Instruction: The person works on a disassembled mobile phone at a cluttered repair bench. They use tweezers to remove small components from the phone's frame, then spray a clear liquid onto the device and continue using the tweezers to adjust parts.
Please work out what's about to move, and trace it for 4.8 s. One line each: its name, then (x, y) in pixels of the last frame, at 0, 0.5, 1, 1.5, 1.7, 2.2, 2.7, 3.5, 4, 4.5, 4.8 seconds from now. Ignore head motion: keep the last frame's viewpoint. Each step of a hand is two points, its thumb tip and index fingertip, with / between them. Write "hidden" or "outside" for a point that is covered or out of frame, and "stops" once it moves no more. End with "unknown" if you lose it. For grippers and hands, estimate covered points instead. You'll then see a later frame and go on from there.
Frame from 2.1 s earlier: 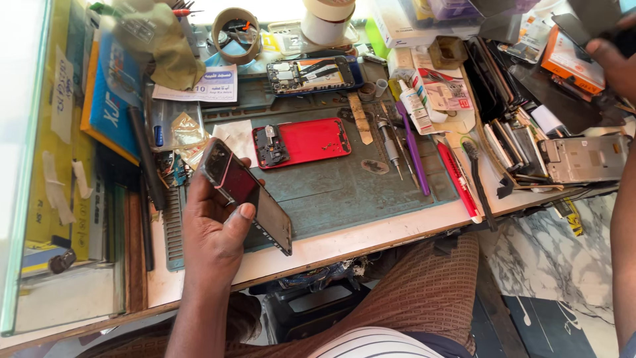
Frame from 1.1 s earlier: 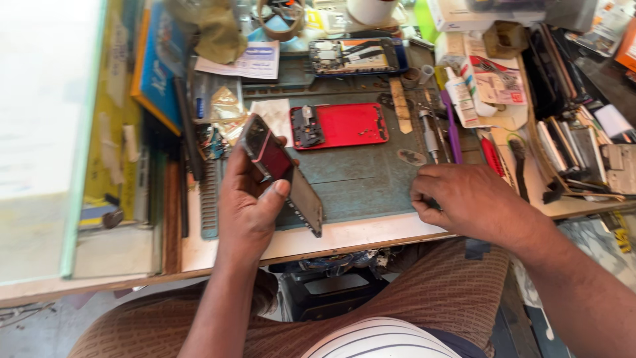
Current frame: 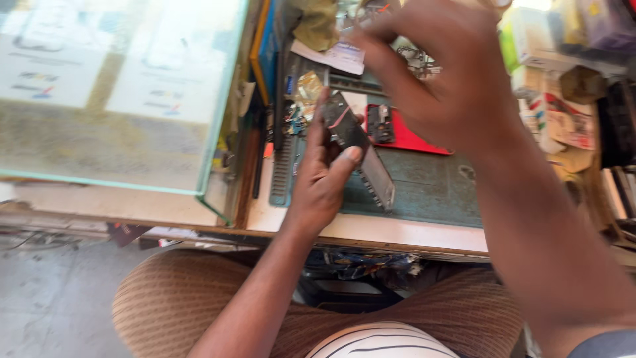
black and silver phone frame: (360, 151) (364, 161) (370, 165) (372, 168) (369, 166) (367, 166) (368, 163) (355, 161) stops
left hand: (358, 149)/(326, 92) (355, 151)/(345, 99) (368, 158)/(350, 101) (372, 159)/(355, 102) (370, 155)/(349, 101) (367, 153)/(349, 101) (366, 153)/(347, 99) (331, 132)/(353, 104) (321, 126)/(357, 113) (321, 125)/(358, 115) (325, 125)/(361, 118)
right hand: (380, 54)/(368, 48) (400, 232)/(402, 214) (385, 238)/(387, 226) (387, 239)/(391, 230) (389, 231)/(394, 224) (390, 229)/(395, 224) (411, 218)/(415, 220) (416, 95)/(427, 88) outside outside outside

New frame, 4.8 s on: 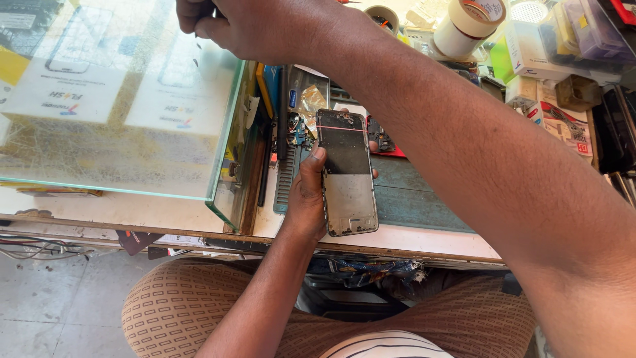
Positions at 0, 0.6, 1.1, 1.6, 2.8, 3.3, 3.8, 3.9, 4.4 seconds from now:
black and silver phone frame: (347, 172) (346, 178) (343, 193) (342, 197) (336, 184) (336, 183) (339, 184) (338, 183) (340, 194)
left hand: (318, 143)/(353, 135) (313, 144)/(364, 142) (326, 149)/(368, 149) (329, 151)/(371, 156) (317, 142)/(364, 126) (318, 142)/(362, 128) (318, 142)/(363, 125) (315, 141)/(361, 127) (318, 140)/(364, 146)
right hand: (193, 33)/(194, 29) (279, 69)/(279, 57) (355, 135)/(349, 125) (360, 136)/(348, 124) (208, 43)/(209, 32) (208, 43)/(210, 36) (238, 38)/(232, 29) (263, 67)/(261, 59) (335, 146)/(331, 133)

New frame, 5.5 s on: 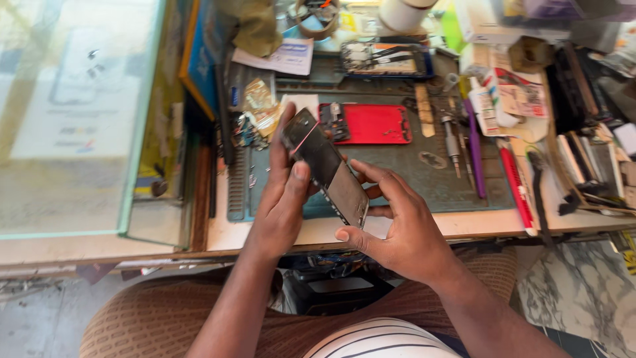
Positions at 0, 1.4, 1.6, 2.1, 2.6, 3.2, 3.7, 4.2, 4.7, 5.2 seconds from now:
black and silver phone frame: (328, 169) (357, 182) (354, 188) stops
silver metal tweezers: (521, 181) (521, 181) (518, 176) (542, 171) (476, 172) (459, 187) (458, 190) (454, 188) stops
left hand: (303, 164)/(288, 108) (327, 221)/(311, 158) (326, 222)/(312, 156) (322, 219)/(306, 159) (321, 218)/(306, 158) (311, 217)/(306, 159) (315, 219)/(309, 161) stops
right hand: (341, 236)/(358, 162) (528, 192)/(533, 186) (525, 192)/(531, 185) (542, 195)/(554, 195) (457, 194)/(460, 171) (431, 204)/(438, 190) (429, 209)/(437, 198) (427, 209)/(433, 197) stops

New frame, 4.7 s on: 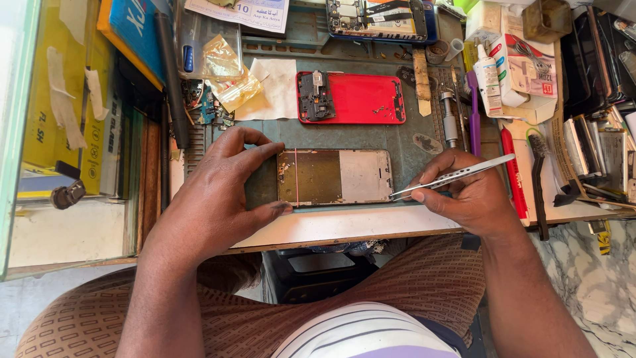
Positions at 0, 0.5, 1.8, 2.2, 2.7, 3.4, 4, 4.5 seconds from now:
silver metal tweezers: (453, 177) (452, 175) (445, 189) (449, 183) (451, 179) (431, 190) (409, 193) (374, 197)
right hand: (418, 196)/(427, 182) (417, 196)/(424, 181) (404, 206)/(417, 195) (409, 200)/(420, 190) (413, 198)/(423, 186) (391, 207)/(406, 194) (368, 208)/(387, 195) (334, 210)/(350, 196)

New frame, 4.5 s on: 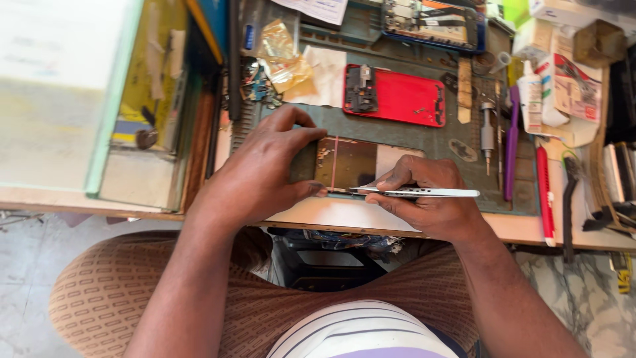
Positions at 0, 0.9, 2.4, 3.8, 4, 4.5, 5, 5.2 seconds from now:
silver metal tweezers: (414, 192) (412, 187) (421, 181) (400, 197) (394, 200) (398, 193) (404, 192) (404, 192)
left hand: (318, 192)/(322, 129) (316, 198)/(319, 130) (302, 169)/(301, 164) (301, 172)/(301, 170) (300, 174)/(301, 171) (303, 175)/(303, 170) (306, 177)/(308, 171) (324, 185)/(325, 180)
right hand: (373, 200)/(391, 188) (371, 196)/(387, 186) (376, 193)/(390, 182) (356, 206)/(371, 190) (354, 209)/(364, 193) (354, 203)/(368, 190) (360, 197)/(379, 185) (362, 196)/(379, 184)

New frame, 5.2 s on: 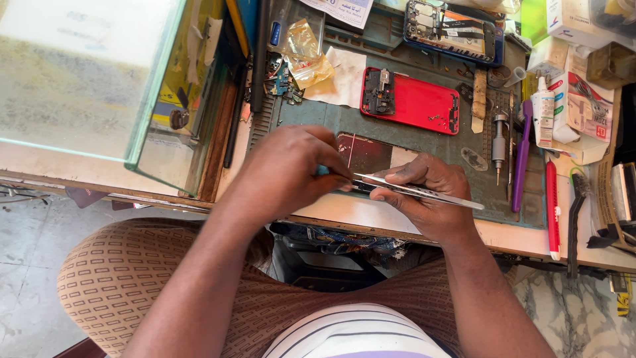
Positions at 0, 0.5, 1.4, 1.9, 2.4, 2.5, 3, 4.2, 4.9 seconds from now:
silver metal tweezers: (419, 193) (432, 190) (432, 191) (522, 184) (507, 218) (501, 220) (503, 216) (482, 210) (488, 191)
left hand: (343, 181)/(344, 176) (348, 176)/(347, 174) (121, 50)/outside (381, 188)/(383, 120) (378, 192)/(377, 129) (380, 189)/(380, 130) (385, 191)/(382, 129) (380, 196)/(383, 132) (380, 197)/(380, 133)
right hand: (377, 195)/(395, 184) (393, 187)/(409, 178) (391, 183)/(408, 174) (479, 175)/(485, 166) (465, 198)/(474, 188) (462, 197)/(471, 189) (461, 194)/(472, 188) (451, 179)/(466, 180) (454, 161)/(466, 164)

